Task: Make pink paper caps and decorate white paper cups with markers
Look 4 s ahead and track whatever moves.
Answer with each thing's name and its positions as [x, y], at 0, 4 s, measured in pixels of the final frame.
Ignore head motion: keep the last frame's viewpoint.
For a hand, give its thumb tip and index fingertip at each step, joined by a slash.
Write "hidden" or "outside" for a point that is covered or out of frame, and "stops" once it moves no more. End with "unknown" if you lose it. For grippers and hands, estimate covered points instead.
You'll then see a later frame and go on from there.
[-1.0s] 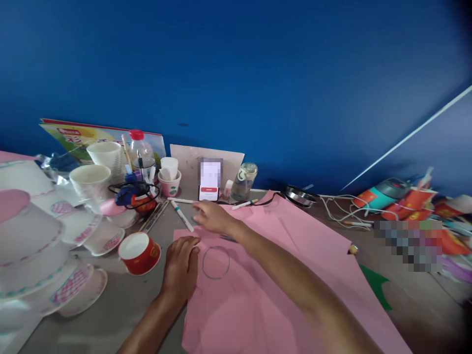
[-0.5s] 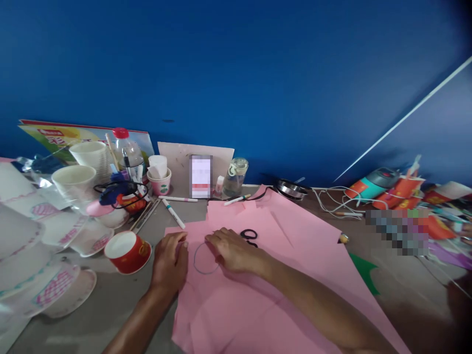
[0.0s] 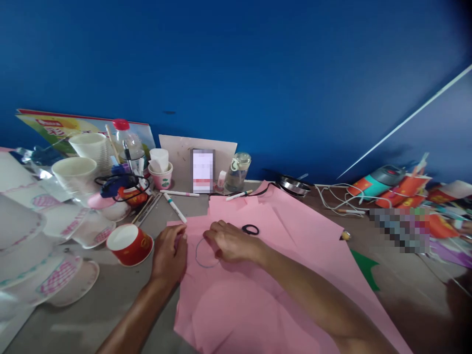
black-handled scissors: [247, 230] [229, 271]
pink paper sheet with a drawn circle: [217, 258] [203, 225]
left hand: [183, 235]/[186, 227] [174, 225]/[177, 222]
right hand: [216, 254]/[207, 240] [239, 294]/[219, 284]

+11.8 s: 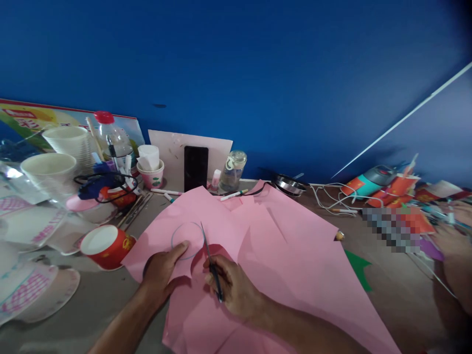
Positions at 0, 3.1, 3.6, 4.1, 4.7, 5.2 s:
black-handled scissors: [212, 264] [212, 264] [212, 263] [211, 266] [215, 266] [220, 269]
right hand: [207, 270]/[205, 271] [204, 276]/[204, 268] [207, 274]/[205, 263] [215, 261]/[203, 276] [218, 256]/[204, 274] [211, 287]/[213, 280]

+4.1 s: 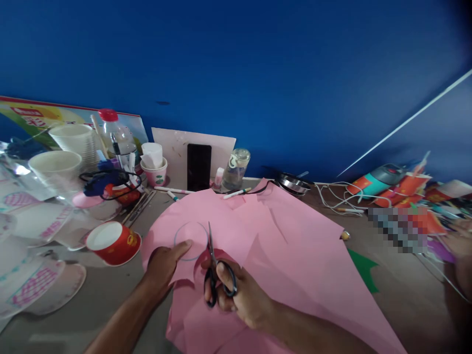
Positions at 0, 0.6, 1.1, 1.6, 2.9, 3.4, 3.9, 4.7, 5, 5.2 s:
black-handled scissors: [214, 264] [219, 264] [224, 267] [222, 261] [218, 264] [216, 264] [216, 262] stops
pink paper sheet with a drawn circle: [202, 231] [195, 232] [193, 233] [192, 228] [191, 231] [190, 232] [189, 231] [194, 231] stops
left hand: [194, 240]/[190, 256] [198, 249]/[183, 273] [198, 251]/[186, 274] [198, 253]/[189, 277] [198, 237]/[202, 229] stops
right hand: [218, 259]/[206, 274] [221, 254]/[207, 271] [214, 285]/[216, 278] [216, 272]/[217, 271] [209, 280]/[208, 269] [210, 279]/[208, 269] [210, 278]/[210, 270] [211, 272]/[210, 265] [212, 274]/[208, 265] [209, 277]/[207, 268]

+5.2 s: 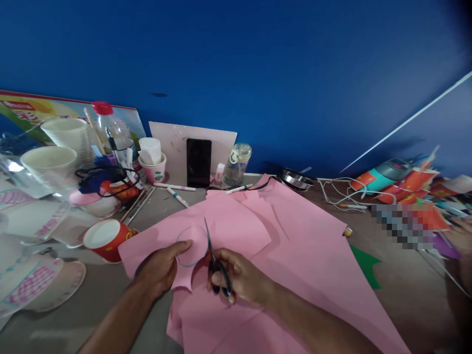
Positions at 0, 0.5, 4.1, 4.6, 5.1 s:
pink paper sheet with a drawn circle: [198, 230] [199, 232] hidden [215, 232] [215, 233]
right hand: [209, 276]/[208, 266] [204, 282]/[206, 267] [204, 263]/[208, 258] stops

